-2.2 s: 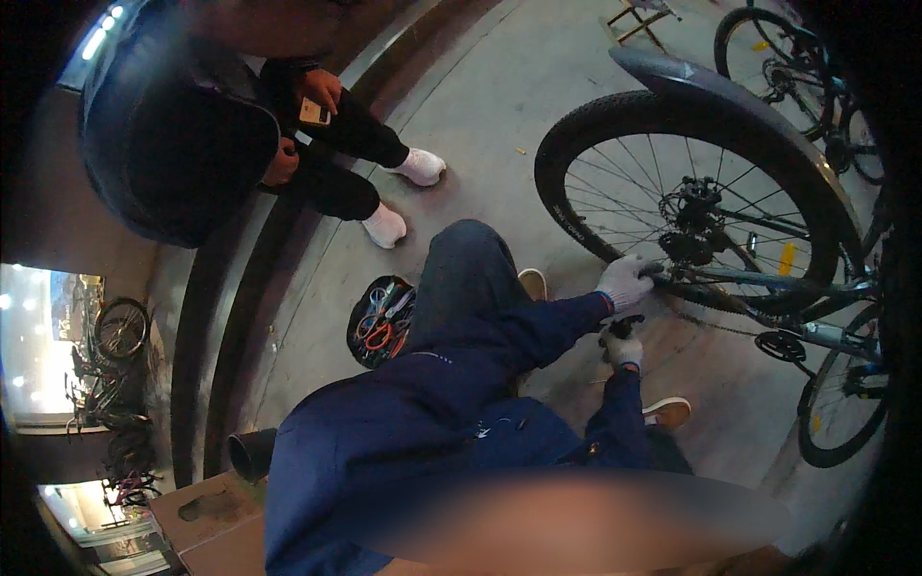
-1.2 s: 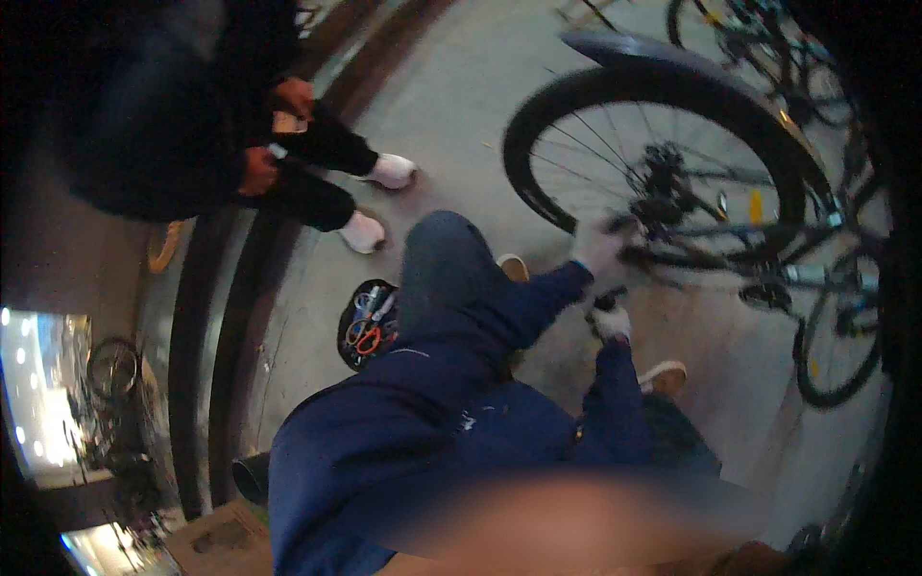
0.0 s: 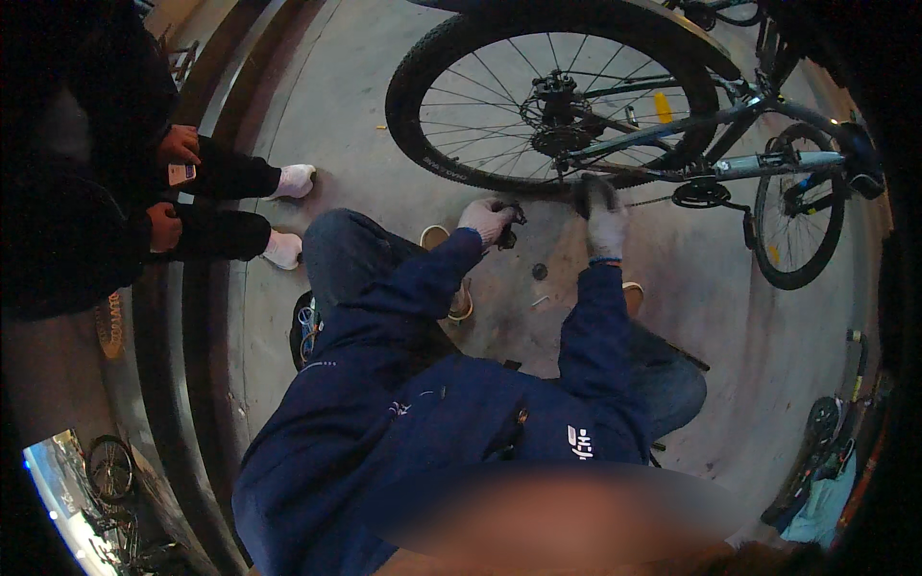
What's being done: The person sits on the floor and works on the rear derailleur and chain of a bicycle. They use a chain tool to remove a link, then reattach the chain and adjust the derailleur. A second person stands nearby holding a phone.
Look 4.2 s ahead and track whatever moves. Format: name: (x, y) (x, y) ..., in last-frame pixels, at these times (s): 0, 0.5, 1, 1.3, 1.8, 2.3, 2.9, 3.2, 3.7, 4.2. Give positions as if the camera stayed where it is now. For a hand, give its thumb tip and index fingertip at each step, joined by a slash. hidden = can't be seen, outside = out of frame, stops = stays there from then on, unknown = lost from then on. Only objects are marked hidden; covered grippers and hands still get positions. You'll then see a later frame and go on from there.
black rear derailleur: (509, 226) (531, 222) (534, 209) (530, 189) (521, 179) stops
bicycle chain: (640, 203) (621, 201) stops
left hand: (515, 208)/(515, 211) (525, 205)/(525, 204) (505, 187)/(502, 188) (513, 176)/(507, 170) (514, 165)/(504, 160) (522, 176)/(516, 174) (520, 183)/(512, 177) stops
right hand: (585, 189)/(583, 177) (518, 230)/(523, 226) (526, 212)/(539, 211) (521, 198)/(535, 188) (508, 190)/(522, 181) (515, 202)/(525, 196) stops

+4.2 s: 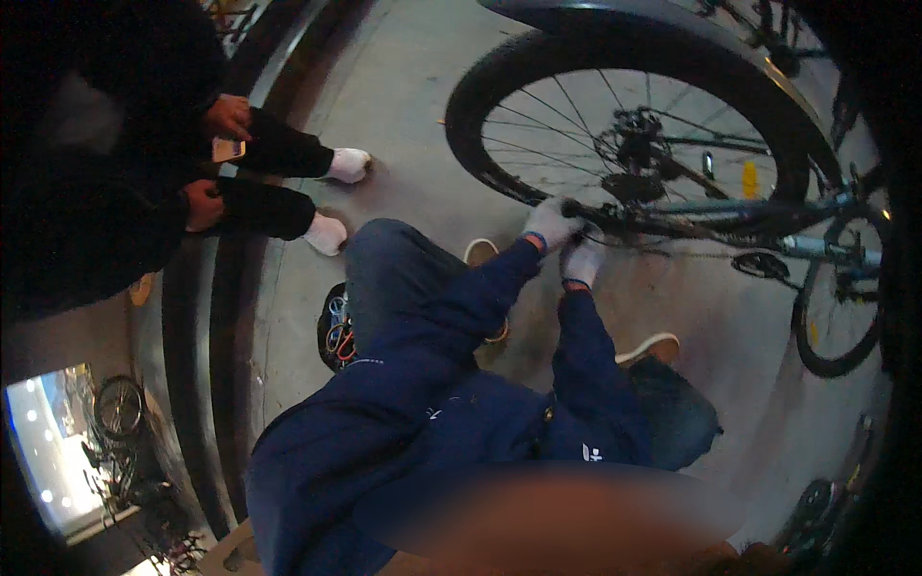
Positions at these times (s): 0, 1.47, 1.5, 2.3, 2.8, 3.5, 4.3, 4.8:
black rear derailleur: (578, 215) (597, 218) (596, 217) (596, 216) (597, 218) (599, 219) (594, 217) (593, 215)
bicycle chain: (677, 252) (696, 257) (696, 256) (711, 257) (711, 256) (707, 257) (702, 258) (687, 255)
right hand: (569, 232)/(582, 222) (630, 210)/(640, 190) (631, 209)/(640, 189) (658, 207)/(660, 192) (650, 203)/(649, 187) (648, 195)/(653, 176) (641, 193)/(645, 174) (595, 242)/(589, 245)

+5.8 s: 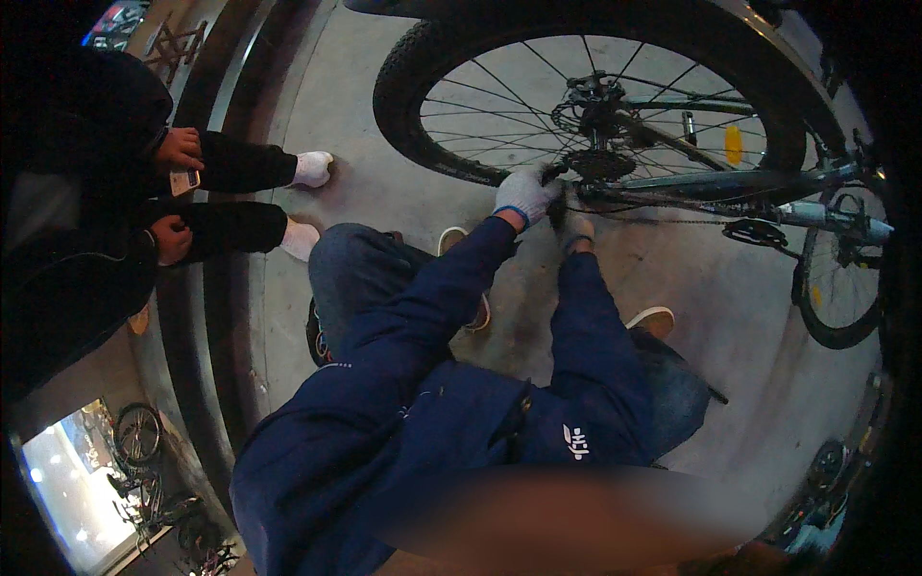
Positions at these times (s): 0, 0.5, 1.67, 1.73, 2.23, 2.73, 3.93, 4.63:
black rear derailleur: (558, 194) (557, 186) (573, 178) (574, 178) (568, 186) (569, 199) (509, 237) (533, 235)
bicycle chain: (666, 220) (665, 221) (673, 223) (673, 222) (673, 227) (675, 220) (672, 291) (672, 291)
left hand: (560, 182)/(550, 171) (556, 182)/(545, 171) (564, 185)/(555, 172) (564, 186)/(556, 173) (560, 187)/(553, 177) (571, 196)/(571, 184) (509, 235)/(519, 214) (514, 241)/(527, 222)
right hand: (556, 206)/(561, 195) (551, 200)/(556, 177) (555, 197)/(562, 184) (556, 197)/(563, 184) (560, 200)/(566, 190) (568, 191)/(568, 183) (538, 205)/(514, 202) (566, 200)/(545, 200)

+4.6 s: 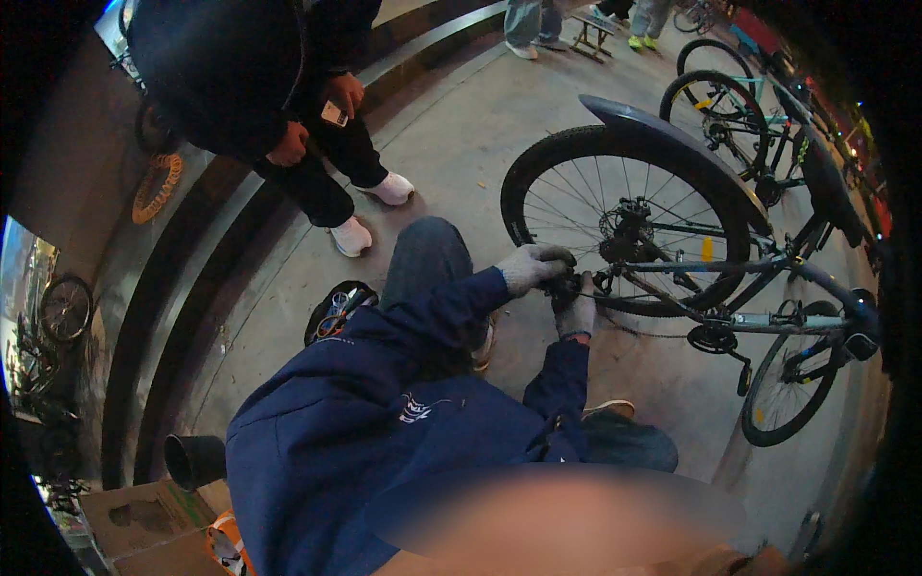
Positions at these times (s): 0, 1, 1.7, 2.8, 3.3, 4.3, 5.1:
black rear derailleur: (563, 282) (579, 250) (590, 272) (583, 272) (575, 276) (571, 247) (572, 246)
left hand: (563, 266)/(571, 262) (569, 240)/(570, 224) (567, 264)/(571, 254) (580, 275)/(577, 264) (575, 265)/(579, 257) (553, 224)/(570, 226) (572, 236)/(579, 215)
right hand: (586, 273)/(571, 270) (609, 258)/(601, 257) (632, 283)/(618, 280) (619, 283)/(609, 281) (609, 280)/(604, 279) (608, 349)/(607, 350) (591, 282)/(605, 274)

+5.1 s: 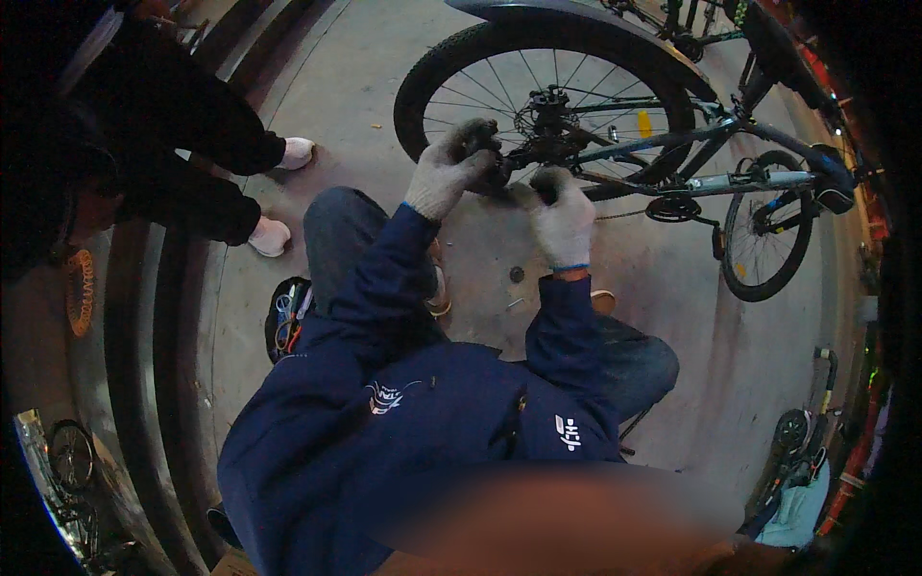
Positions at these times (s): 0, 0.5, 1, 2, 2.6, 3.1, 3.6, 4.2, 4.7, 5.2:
black rear derailleur: (490, 164) (492, 167) (505, 172) (511, 197) (516, 197) (509, 195) (510, 194) (526, 193) stops
black shift cable: (576, 179) (582, 170) (566, 165) (569, 198) (572, 193) (566, 194) (559, 191) (575, 185) stops
left hand: (486, 153)/(487, 127) (487, 152)/(487, 131) (507, 190)/(511, 149) (517, 201)/(506, 190) (523, 210)/(517, 187) (510, 201)/(501, 187) (514, 202)/(506, 191) (531, 197)/(525, 185) (530, 204)/(519, 198) (531, 201)/(520, 194)
right hand: (525, 196)/(538, 183) (581, 178)/(596, 172) (577, 181)/(582, 166) (565, 206)/(567, 200) (585, 204)/(583, 198) (568, 201)/(571, 195) (538, 202)/(548, 198) (542, 193)/(539, 187) stops

